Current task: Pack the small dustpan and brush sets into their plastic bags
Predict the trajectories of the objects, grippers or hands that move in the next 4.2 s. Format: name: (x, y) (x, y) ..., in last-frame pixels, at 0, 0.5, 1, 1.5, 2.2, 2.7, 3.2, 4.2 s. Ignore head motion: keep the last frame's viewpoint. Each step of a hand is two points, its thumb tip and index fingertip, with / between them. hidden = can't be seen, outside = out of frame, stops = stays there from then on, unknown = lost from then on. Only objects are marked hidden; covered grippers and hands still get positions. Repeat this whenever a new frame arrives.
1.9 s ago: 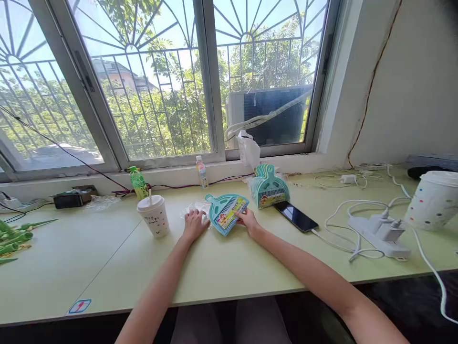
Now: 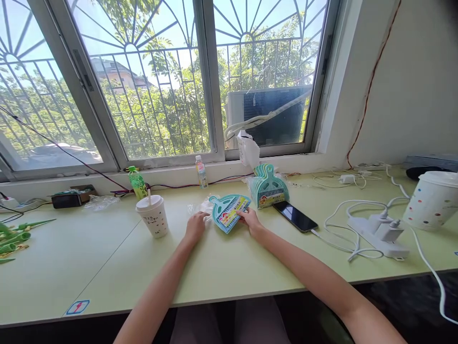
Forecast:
teal dustpan and brush set: (228, 211) (227, 212) (226, 213) (223, 217) (223, 216) (219, 220) (225, 208) (226, 208)
clear plastic bag: (201, 207) (196, 209) (195, 208) (188, 202) (196, 201) (197, 199) (214, 196) (222, 198)
left hand: (201, 221)/(210, 217) (199, 218)/(204, 211) (198, 217)/(200, 219) (189, 208)/(191, 208) (200, 209)/(202, 209) (202, 209)/(205, 210) (199, 204)/(198, 199) (220, 217)/(223, 216)
right hand: (236, 211)/(238, 208) (235, 212)/(237, 209) (234, 212)/(236, 210) (231, 214)/(233, 211) (231, 214)/(233, 211) (227, 217)/(229, 214) (233, 209)/(236, 208) (232, 211)/(236, 209)

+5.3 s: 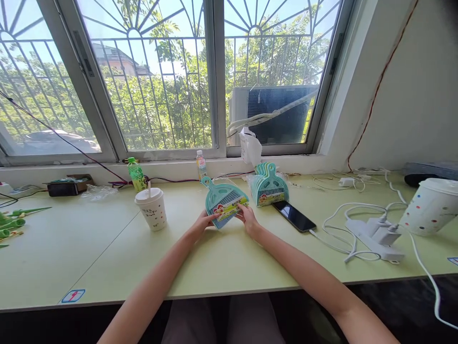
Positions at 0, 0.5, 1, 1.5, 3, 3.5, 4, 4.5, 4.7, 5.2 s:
clear plastic bag: (223, 197) (225, 199) (223, 198) (228, 195) (226, 198) (226, 198) (226, 200) (224, 203) (219, 206) (217, 205)
left hand: (222, 214)/(222, 210) (222, 217)/(222, 210) (218, 211)/(220, 209) (222, 215)/(227, 211) (221, 213)/(217, 205) (221, 214)/(218, 207) (221, 214)/(219, 206) (219, 214)/(216, 205) (212, 213)/(210, 205) (207, 213)/(209, 209)

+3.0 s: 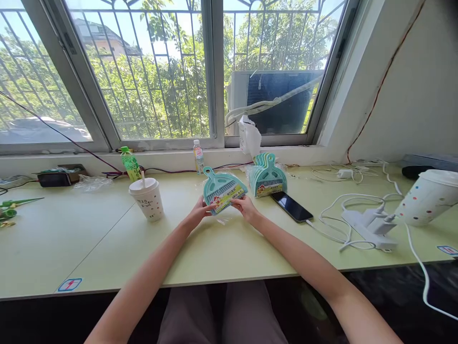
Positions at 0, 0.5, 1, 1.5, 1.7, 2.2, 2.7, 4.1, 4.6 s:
teal dustpan and brush set: (223, 189) (223, 189) (223, 190) (221, 191) (216, 194) (214, 194) (221, 192) (278, 175) (277, 174)
clear plastic bag: (223, 189) (223, 189) (223, 191) (221, 194) (216, 196) (214, 196) (221, 194) (279, 177) (277, 176)
left hand: (217, 204)/(214, 195) (217, 205)/(215, 198) (218, 204)/(215, 196) (216, 205)/(213, 196) (209, 203)/(207, 196) (204, 203)/(206, 200) (211, 209)/(214, 204) (261, 193)/(265, 177) (271, 198)/(275, 194)
right hand: (230, 200)/(233, 194) (229, 201)/(233, 194) (229, 201)/(233, 195) (230, 200)/(231, 197) (237, 198)/(235, 200) (234, 194)/(232, 195) (238, 193)/(235, 185) (290, 182)/(290, 181) (289, 181)/(289, 182)

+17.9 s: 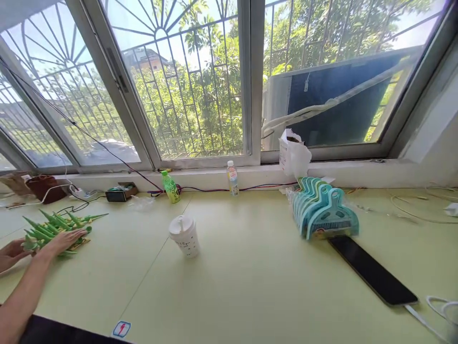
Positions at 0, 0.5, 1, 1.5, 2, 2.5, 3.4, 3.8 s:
teal dustpan and brush set: (333, 219) (333, 219) (333, 219) (330, 214) (314, 215) (251, 221) (263, 235) (264, 234)
clear plastic bag: (333, 221) (333, 221) (333, 221) (329, 216) (314, 217) (253, 223) (264, 237) (266, 238)

